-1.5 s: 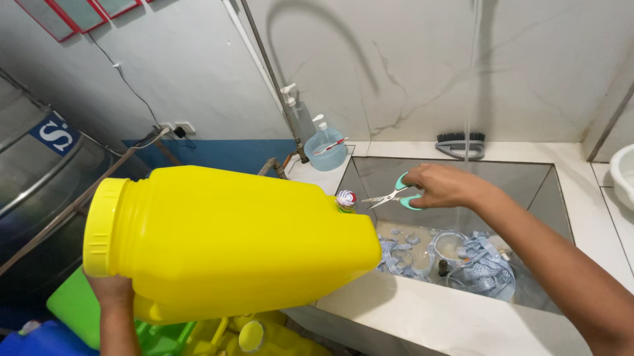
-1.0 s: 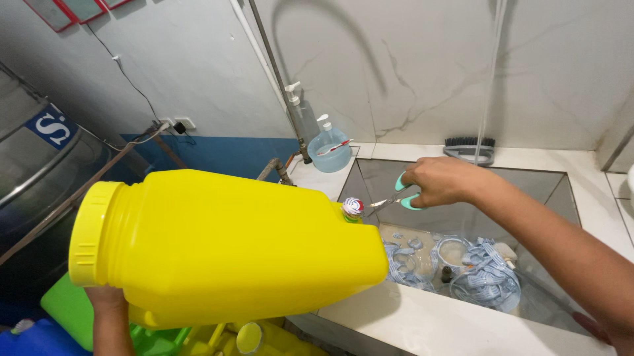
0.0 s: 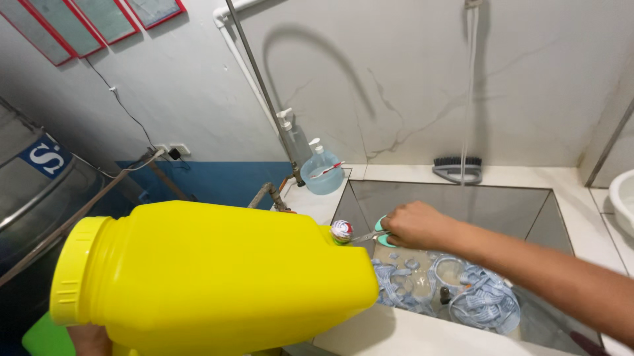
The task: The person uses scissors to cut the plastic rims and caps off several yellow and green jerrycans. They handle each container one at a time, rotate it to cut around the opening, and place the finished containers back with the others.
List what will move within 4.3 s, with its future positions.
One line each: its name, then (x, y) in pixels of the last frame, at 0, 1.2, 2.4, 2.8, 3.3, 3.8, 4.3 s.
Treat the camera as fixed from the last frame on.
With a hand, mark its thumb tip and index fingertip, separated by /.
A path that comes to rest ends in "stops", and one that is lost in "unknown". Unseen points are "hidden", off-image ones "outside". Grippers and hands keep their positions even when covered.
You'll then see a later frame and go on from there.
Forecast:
scissors with mint-green handles: (374, 234) (374, 249) (343, 213) (332, 208) (332, 198) (324, 172) (363, 197)
yellow jerrycan: (220, 277) (229, 279) (232, 274) (232, 266) (232, 261) (231, 263) (196, 300)
small plastic spigot seal: (341, 230) (350, 237) (333, 220) (329, 215) (327, 209) (373, 226) (408, 238)
left hand: (107, 281)/(103, 269) (116, 289)/(107, 293) (111, 287)/(105, 291) (109, 279)/(101, 272) (110, 273)/(103, 269) (105, 275)/(102, 271) (61, 345)/(53, 337)
right hand: (390, 240)/(396, 228) (388, 257)/(385, 246) (348, 225)/(351, 214) (340, 218)/(345, 210) (340, 208)/(344, 200) (332, 184)/(338, 184) (363, 203)/(371, 210)

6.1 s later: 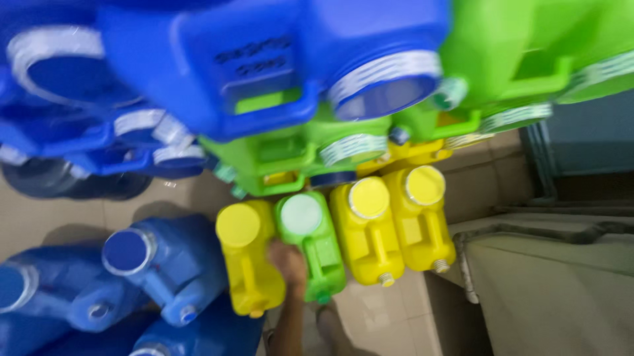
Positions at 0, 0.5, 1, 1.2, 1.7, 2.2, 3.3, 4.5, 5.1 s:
yellow jerrycan: (367, 232) (360, 236) outside hidden hidden hidden outside outside outside
white plastic lid seal band: (369, 200) (353, 199) (597, 287) hidden outside outside outside outside outside
small white plastic cap seal: (386, 280) (372, 293) outside hidden hidden outside outside outside outside
left hand: (292, 243)/(279, 237) (375, 238)/(360, 229) outside unknown

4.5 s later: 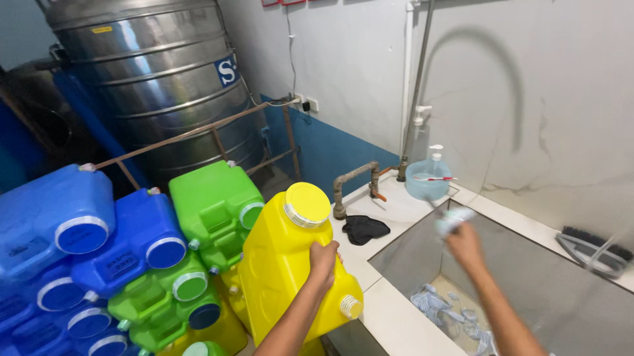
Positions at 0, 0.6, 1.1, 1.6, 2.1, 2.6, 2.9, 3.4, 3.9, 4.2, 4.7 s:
scissors with mint-green handles: (445, 219) (360, 232) (348, 217) (297, 206) (294, 213) (292, 168) (316, 146) (261, 124) (389, 88) (423, 171) (398, 198)
yellow jerrycan: (294, 272) (295, 266) (305, 275) (285, 277) (282, 277) (271, 232) (296, 219) (309, 211) (297, 233) (306, 240) (322, 248)
white plastic lid seal band: (300, 218) (284, 215) (307, 225) (270, 221) (263, 224) (262, 170) (285, 152) (301, 163) (315, 172) (362, 188) (394, 195)
small white plastic cap seal: (350, 307) (346, 297) (362, 321) (292, 323) (289, 318) (272, 280) (284, 253) (311, 222) (337, 283) (362, 296) (391, 320)
left hand: (338, 242)/(336, 244) (327, 234)/(326, 236) (346, 250)/(344, 251) (292, 248)/(291, 247) (285, 244)/(283, 246) (276, 195)/(276, 200) (295, 169)/(297, 177) (314, 158)/(315, 158) (350, 218)/(346, 220) (379, 237)/(368, 230) (407, 261)/(398, 256)
right hand: (441, 232)/(441, 225) (360, 238)/(359, 235) (347, 223)/(347, 207) (305, 213)/(303, 205) (298, 218)/(298, 210) (305, 171)/(303, 162) (319, 152)/(316, 141) (276, 143)/(272, 142) (397, 108)/(401, 111) (425, 185)/(429, 179) (403, 209)/(405, 205)

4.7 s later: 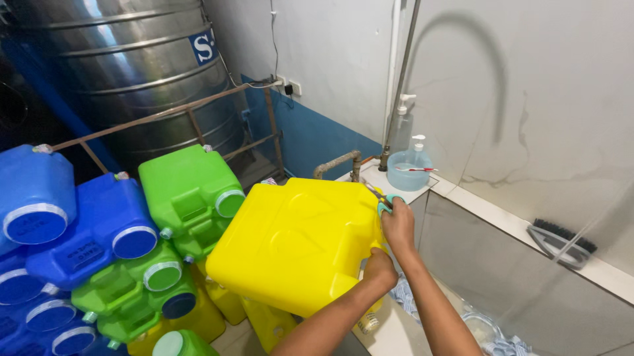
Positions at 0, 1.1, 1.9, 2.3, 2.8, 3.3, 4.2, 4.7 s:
scissors with mint-green handles: (381, 199) (426, 224) (376, 252) (351, 257) (369, 245) (346, 253) (427, 232) (432, 268)
yellow jerrycan: (299, 247) (284, 221) (249, 162) (278, 161) (277, 167) (287, 173) (286, 180) (310, 188)
white plastic lid seal band: (377, 195) (401, 217) hidden hidden hidden hidden hidden hidden
small white plastic cap seal: (369, 322) (255, 291) (298, 213) (325, 224) (323, 235) (332, 244) (340, 246) (391, 259)
left hand: (387, 262)/(378, 256) (313, 236)/(302, 231) (269, 149)/(270, 151) (306, 156)/(302, 155) (309, 170)/(303, 168) (324, 175)/(320, 175) (332, 181)/(328, 182) (386, 200)/(381, 208)
right hand: (386, 210)/(388, 206) (426, 224)/(429, 219) (377, 250)/(363, 268) (361, 256)/(339, 292) (358, 249)/(355, 238) (349, 254)/(341, 240) (422, 243)/(427, 244) (422, 267)/(419, 261)

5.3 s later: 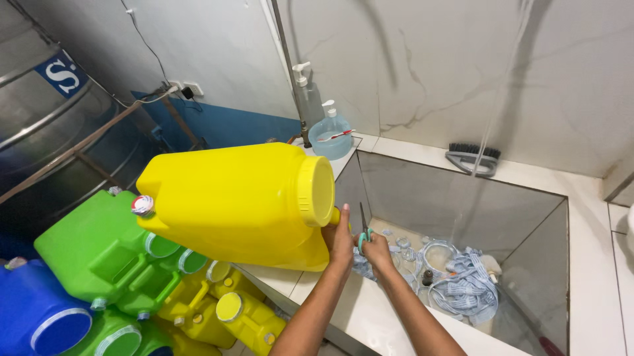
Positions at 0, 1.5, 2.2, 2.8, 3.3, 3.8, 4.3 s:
scissors with mint-green handles: (365, 229) (399, 219) (346, 243) (340, 254) (326, 242) (311, 238) (311, 241)
yellow jerrycan: (241, 206) (170, 225) (214, 255) (213, 250) (171, 280) (160, 284) (165, 280)
left hand: (347, 207)/(344, 221) (146, 221)/(139, 225) (126, 229)/(109, 229) (136, 217)/(115, 226) (50, 269)/(42, 275) (44, 281)/(36, 286) (43, 281)/(40, 288)
right hand: (359, 241)/(356, 242) (397, 227)/(403, 234) (354, 249)/(358, 244) (346, 259)/(348, 264) (341, 251)/(341, 236) (328, 241)/(324, 228) (331, 241)/(327, 231)

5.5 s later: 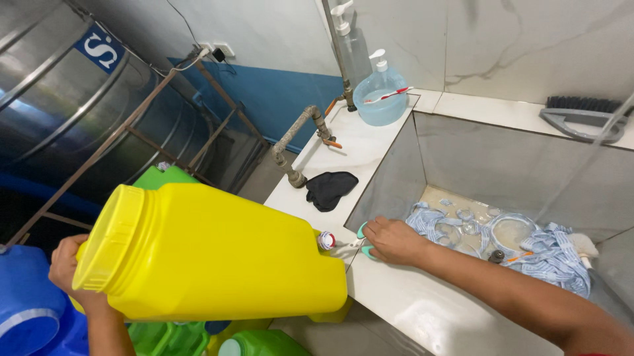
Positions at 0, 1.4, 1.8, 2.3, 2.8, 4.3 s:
scissors with mint-green handles: (358, 243) (329, 223) (339, 226) (344, 216) (363, 210) (364, 240)
yellow jerrycan: (213, 255) (210, 269) (224, 272) (228, 266) (248, 255) (208, 263)
left hand: (99, 244)/(97, 246) (91, 277)/(83, 282) (93, 265)/(90, 273) (116, 257)/(104, 264) (151, 240)/(137, 258) (97, 255)/(92, 265)
right hand: (369, 248)/(372, 234) (326, 239)/(327, 233) (341, 239)/(340, 233) (346, 231)/(347, 231) (364, 223)/(361, 222) (382, 247)/(385, 244)

